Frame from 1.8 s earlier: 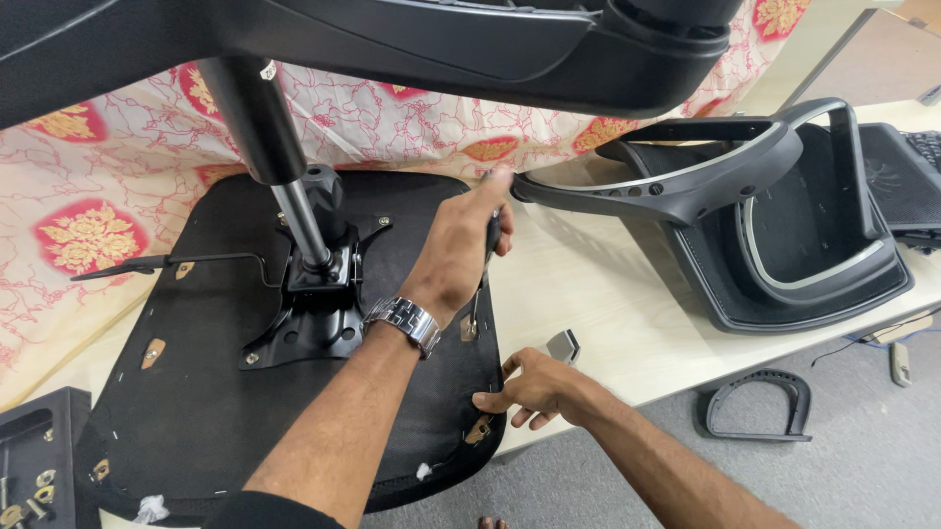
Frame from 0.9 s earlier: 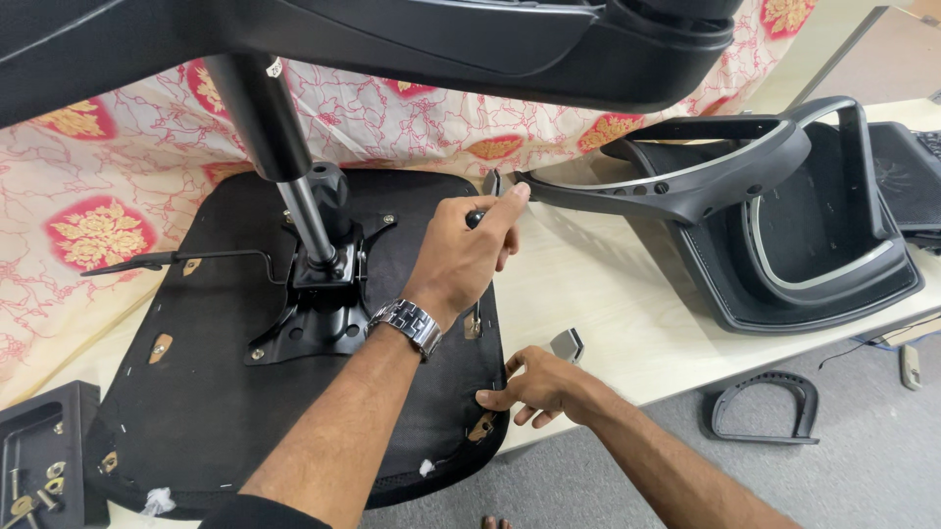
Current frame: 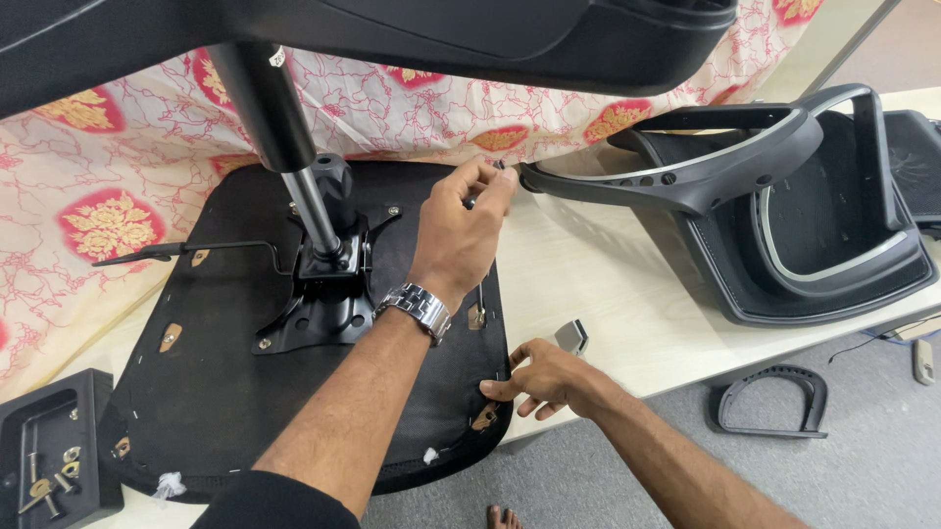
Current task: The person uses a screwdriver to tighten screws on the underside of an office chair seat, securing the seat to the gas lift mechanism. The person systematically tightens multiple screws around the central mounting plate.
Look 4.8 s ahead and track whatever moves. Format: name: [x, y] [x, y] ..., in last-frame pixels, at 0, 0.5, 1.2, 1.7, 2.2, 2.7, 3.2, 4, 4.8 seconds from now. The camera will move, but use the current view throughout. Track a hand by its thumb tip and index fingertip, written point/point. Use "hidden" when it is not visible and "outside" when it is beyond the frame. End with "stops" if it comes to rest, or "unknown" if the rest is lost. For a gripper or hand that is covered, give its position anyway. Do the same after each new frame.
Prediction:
black-handled screwdriver: [476, 259] [499, 264] [490, 253] [485, 257] [407, 340] [411, 350] [542, 317] [445, 325] [418, 340]
brass screw: [481, 313] [479, 311] [478, 309] [478, 314] [448, 317] [448, 317] [448, 317] [194, 376] hidden
left hand: [512, 172]/[508, 204] [530, 189]/[532, 224] [540, 188]/[525, 209] [489, 183]/[518, 216] [451, 328]/[444, 311] [342, 375]/[337, 364] [428, 336]/[421, 324] [196, 387]/[190, 388] [146, 387]/[121, 382]
right hand: [486, 387]/[518, 367] [485, 389]/[517, 369] [485, 386]/[516, 369] [484, 387]/[514, 372] [465, 390]/[500, 327] [458, 358]/[464, 342] [579, 341]/[548, 354] [418, 372]/[444, 375] [392, 371]/[411, 386]

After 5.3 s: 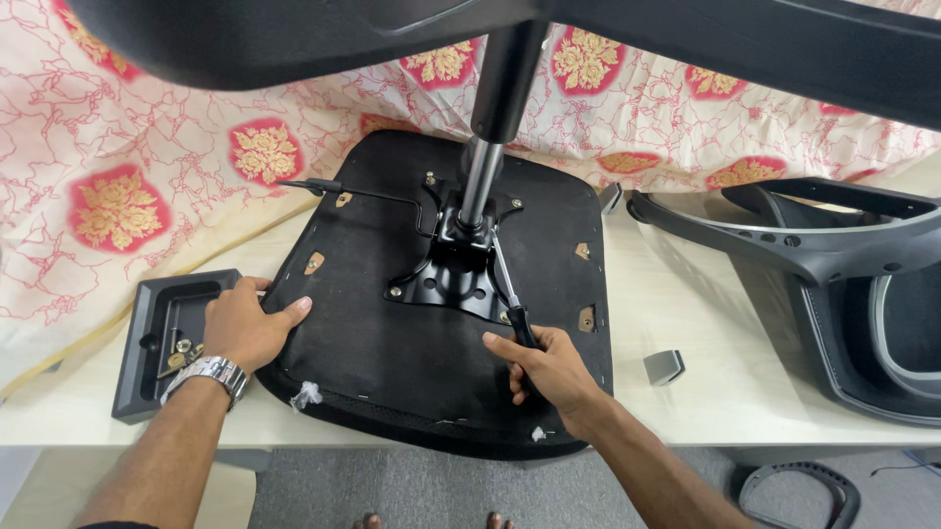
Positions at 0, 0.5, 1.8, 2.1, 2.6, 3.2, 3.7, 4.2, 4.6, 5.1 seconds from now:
black-handled screwdriver: [518, 316] [506, 306] [480, 233] [527, 184] [508, 143] [511, 150] [466, 316] [345, 293] [329, 274] [320, 277]
black office chair seat with gas lift and base: [460, 257] [451, 263] [427, 269] [440, 273] [427, 266] [429, 267] [440, 257] [426, 254] stops
left hand: [308, 306]/[267, 288] [322, 340]/[260, 323] [283, 248]/[269, 280] [294, 252]/[283, 278] [285, 257]/[278, 290] [282, 251]/[279, 283] [338, 391]/[288, 304] [344, 384]/[289, 307] [339, 388]/[288, 308] [339, 392]/[291, 313]
right hand: [489, 338]/[512, 360] [489, 319]/[500, 355] [450, 218]/[463, 255] [455, 151]/[487, 185] [445, 103]/[487, 127] [450, 114]/[485, 139] [447, 336]/[466, 313] [355, 301]/[370, 286] [335, 274]/[349, 264] [326, 272]/[341, 262]

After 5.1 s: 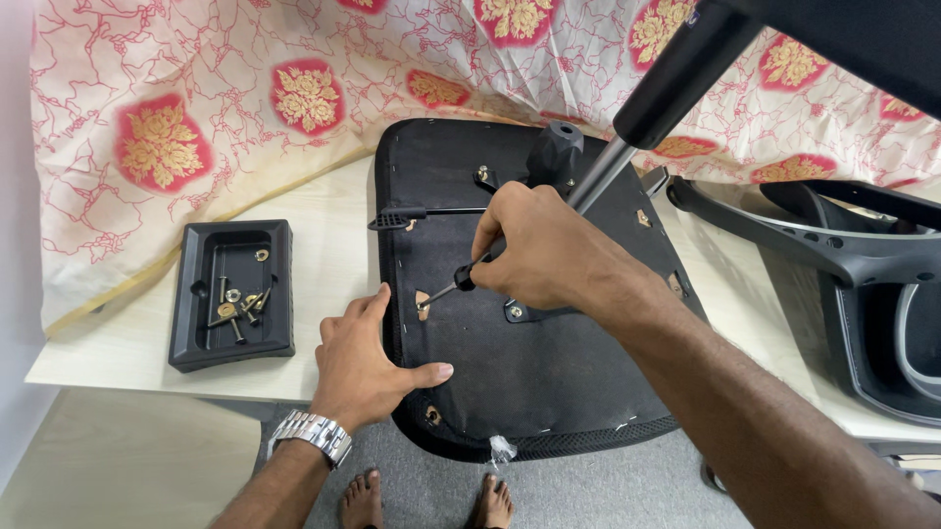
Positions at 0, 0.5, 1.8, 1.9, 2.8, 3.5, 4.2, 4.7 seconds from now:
black-handled screwdriver: [470, 275] [424, 242] [438, 254] [439, 257] [421, 254] [456, 250] [469, 258] [450, 270]
brass screw: [421, 306] [417, 302] [422, 308] [422, 310] [422, 311] [432, 310] [441, 309] hidden
left hand: [449, 383]/[381, 295] [444, 378]/[378, 293] [442, 382]/[379, 292] [438, 380]/[380, 298] [471, 204]/[402, 218] [476, 199]/[474, 215] [459, 185]/[488, 235] [468, 236]/[447, 254]
right hand: [484, 272]/[489, 260] [387, 239]/[412, 197] [399, 264]/[439, 266] [385, 225]/[410, 243] [514, 307]/[560, 245] [530, 323]/[570, 274] stops

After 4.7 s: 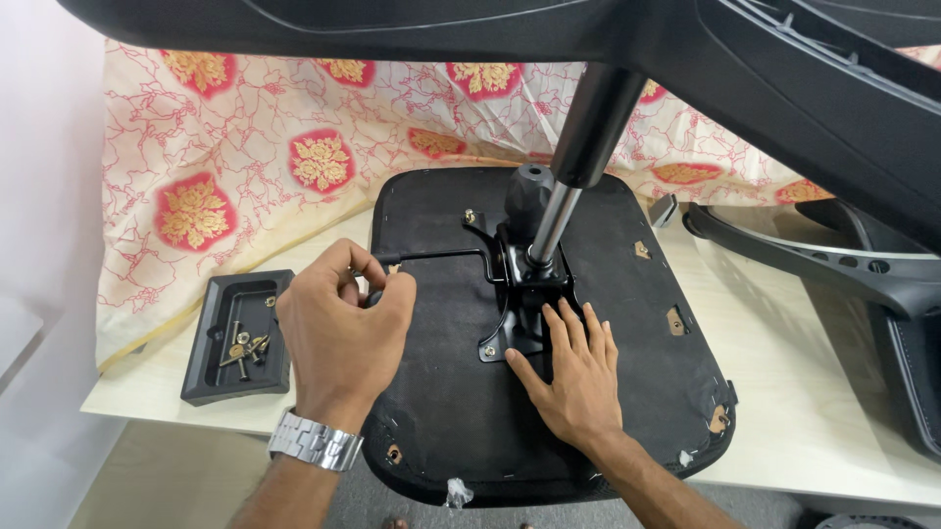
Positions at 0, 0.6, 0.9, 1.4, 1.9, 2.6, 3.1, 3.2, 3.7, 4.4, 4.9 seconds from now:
black-handled screwdriver: [381, 312] [412, 305] [410, 295] [390, 294] [395, 298] [402, 309] [387, 307] [385, 301] [370, 308] [374, 295] [363, 304]
left hand: [397, 279]/[377, 296] [428, 258]/[430, 277] [446, 240]/[443, 274] [405, 240]/[396, 265] [393, 227]/[428, 259] [445, 274]/[406, 276] [414, 241]/[415, 295] [362, 238]/[408, 275] [390, 253]/[388, 274] [372, 244]/[382, 251] [374, 228]/[396, 287]

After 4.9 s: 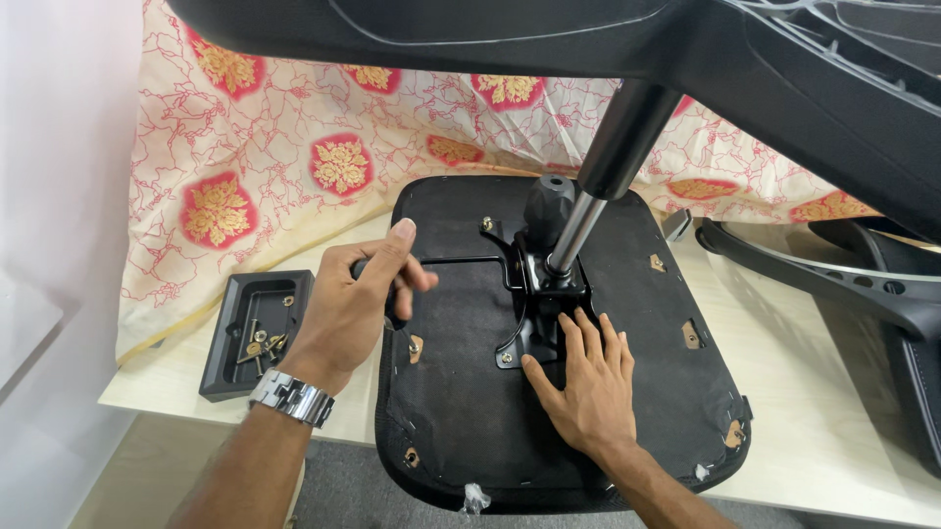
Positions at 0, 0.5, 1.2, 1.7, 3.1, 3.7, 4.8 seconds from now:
black-handled screwdriver: [390, 306] [418, 301] [409, 294] [422, 299] [412, 299] [429, 297] [428, 294]
left hand: [404, 231]/[421, 290] [438, 250]/[422, 281] [392, 210]/[440, 268] [443, 227]/[420, 264] [418, 231]/[437, 246] [463, 233]/[464, 261] [470, 230]/[426, 260]

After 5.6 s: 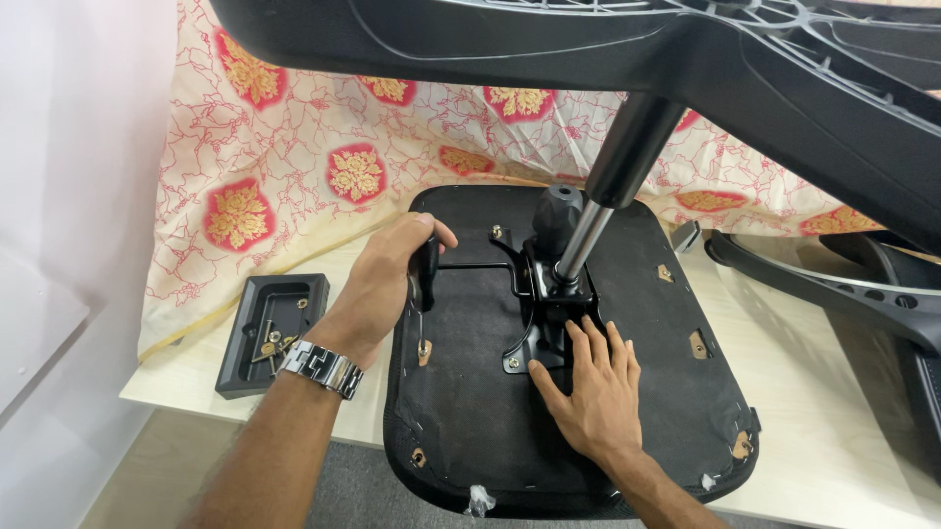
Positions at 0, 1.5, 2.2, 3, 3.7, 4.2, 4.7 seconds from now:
black-handled screwdriver: [426, 288] [428, 306] [428, 299] [407, 310] [428, 303] [400, 300] [423, 286]
left hand: [424, 218]/[448, 249] [458, 258]/[418, 269] [414, 235]/[454, 264] [438, 270]/[437, 302] [454, 250]/[445, 287] [415, 247]/[416, 268] [409, 213]/[443, 261]

